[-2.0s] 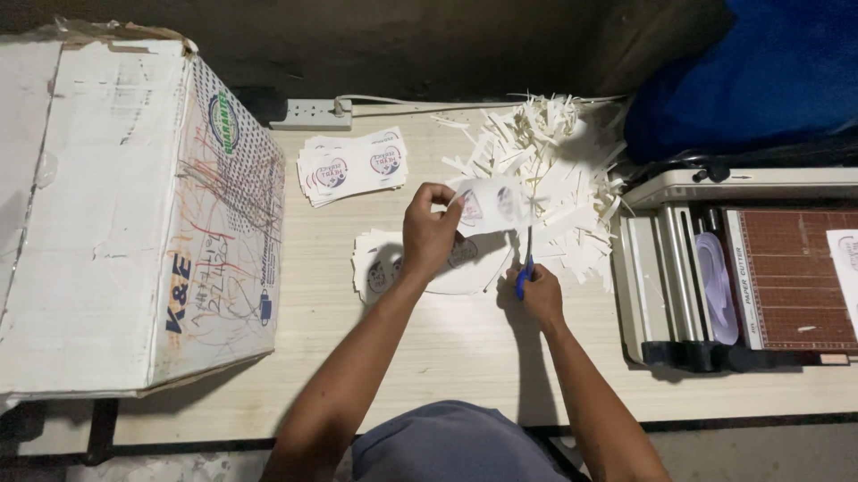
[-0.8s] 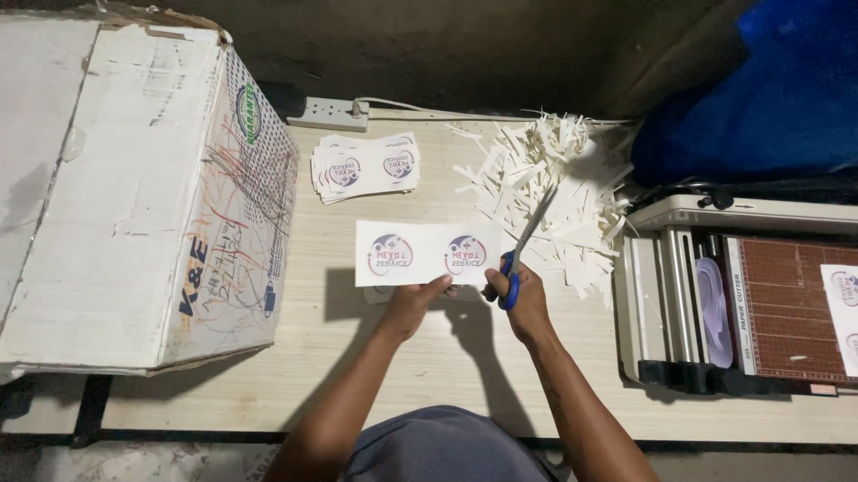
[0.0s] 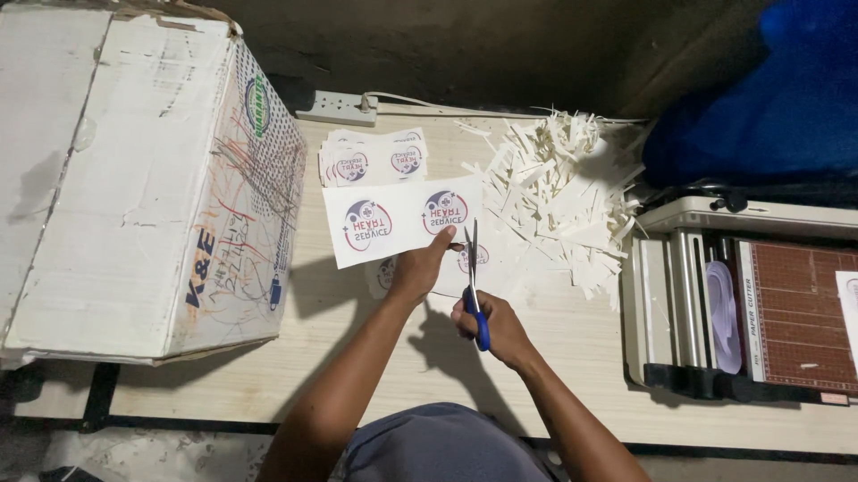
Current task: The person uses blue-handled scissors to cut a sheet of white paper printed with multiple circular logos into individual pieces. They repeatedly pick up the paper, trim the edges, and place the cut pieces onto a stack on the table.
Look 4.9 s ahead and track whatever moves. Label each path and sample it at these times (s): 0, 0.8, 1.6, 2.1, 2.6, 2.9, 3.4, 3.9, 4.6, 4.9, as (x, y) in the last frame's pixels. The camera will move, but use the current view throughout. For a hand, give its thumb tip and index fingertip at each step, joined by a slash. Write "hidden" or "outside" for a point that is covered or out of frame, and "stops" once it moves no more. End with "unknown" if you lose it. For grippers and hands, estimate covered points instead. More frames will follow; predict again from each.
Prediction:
blue-handled scissors: (473, 284) (480, 278) (495, 269) (519, 266) (544, 246) (534, 248) (480, 290) (483, 281) stops
white paper strip with two logos: (405, 221) (413, 217) (434, 229) (463, 214) (478, 220) (486, 203) (453, 161) (460, 162) (467, 167) (462, 170)
left hand: (452, 230)/(449, 226) (461, 227)/(459, 226) (478, 246)/(472, 240) (502, 239)/(498, 242) (483, 267)/(486, 258) (483, 260)/(477, 248) (457, 221)/(451, 207) (462, 222)/(458, 211) (464, 228)/(460, 213) (466, 232)/(461, 221)
right hand: (451, 313)/(457, 315) (458, 303)/(467, 315) (472, 287)/(478, 298) (495, 279)/(500, 292) (513, 272)/(516, 270) (502, 267)/(504, 271) (460, 316)/(463, 317) (463, 309)/(465, 312) (460, 303)/(468, 312) (461, 300)/(469, 308)

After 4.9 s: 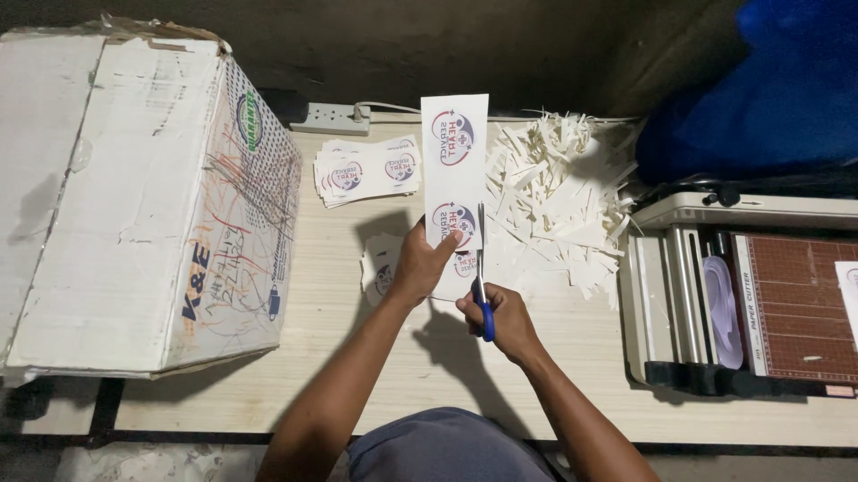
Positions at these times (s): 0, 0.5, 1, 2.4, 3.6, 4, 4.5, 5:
blue-handled scissors: (481, 276) (484, 270) (485, 269) (507, 257) (599, 214) (583, 229) (510, 255) (476, 287)
white paper strip with two logos: (454, 173) (463, 183) (462, 184) (481, 209) (508, 267) (482, 237) (414, 238) (402, 224)
left hand: (461, 233)/(456, 223) (465, 242)/(461, 232) (464, 244)/(460, 238) (480, 268)/(476, 258) (481, 311)/(478, 280) (409, 233)/(425, 219) (466, 249)/(467, 245) (459, 229)/(455, 224)
right hand: (458, 301)/(467, 309) (461, 293)/(467, 300) (461, 292)/(471, 304) (479, 266)/(479, 276) (552, 232)/(555, 230) (539, 252)/(544, 252) (484, 277)/(487, 281) (454, 315)/(459, 319)

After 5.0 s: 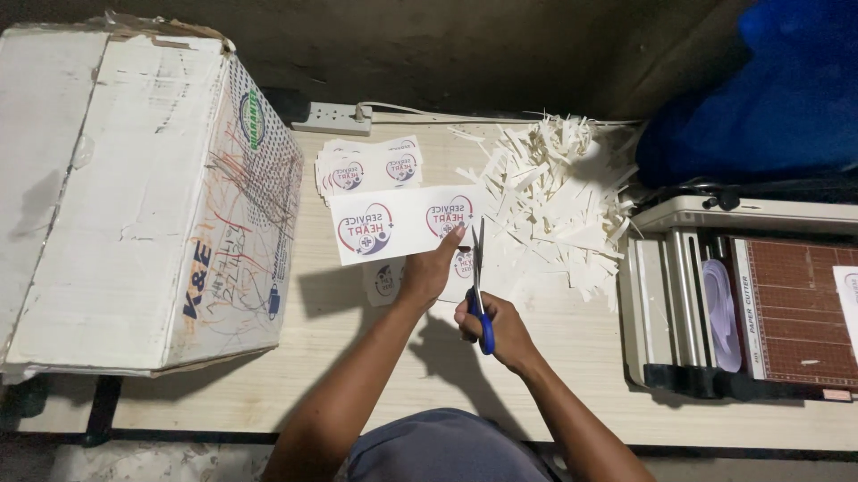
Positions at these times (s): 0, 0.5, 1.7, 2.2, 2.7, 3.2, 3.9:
blue-handled scissors: (477, 287) (480, 282) (532, 255) (533, 250) (477, 291) (482, 283) (483, 282)
white paper strip with two logos: (405, 224) (409, 224) (442, 219) (482, 208) (445, 161) (452, 161) (455, 165)
left hand: (461, 229)/(457, 224) (465, 230)/(462, 223) (479, 259)/(478, 253) (489, 263)/(479, 251) (456, 220)/(449, 207) (462, 222)/(455, 209) (466, 223)/(457, 214)
right hand: (456, 314)/(460, 319) (458, 309)/(465, 318) (497, 276)/(497, 280) (497, 268)/(502, 273) (457, 318)/(461, 321) (460, 309)/(464, 315) (460, 308)/(468, 315)

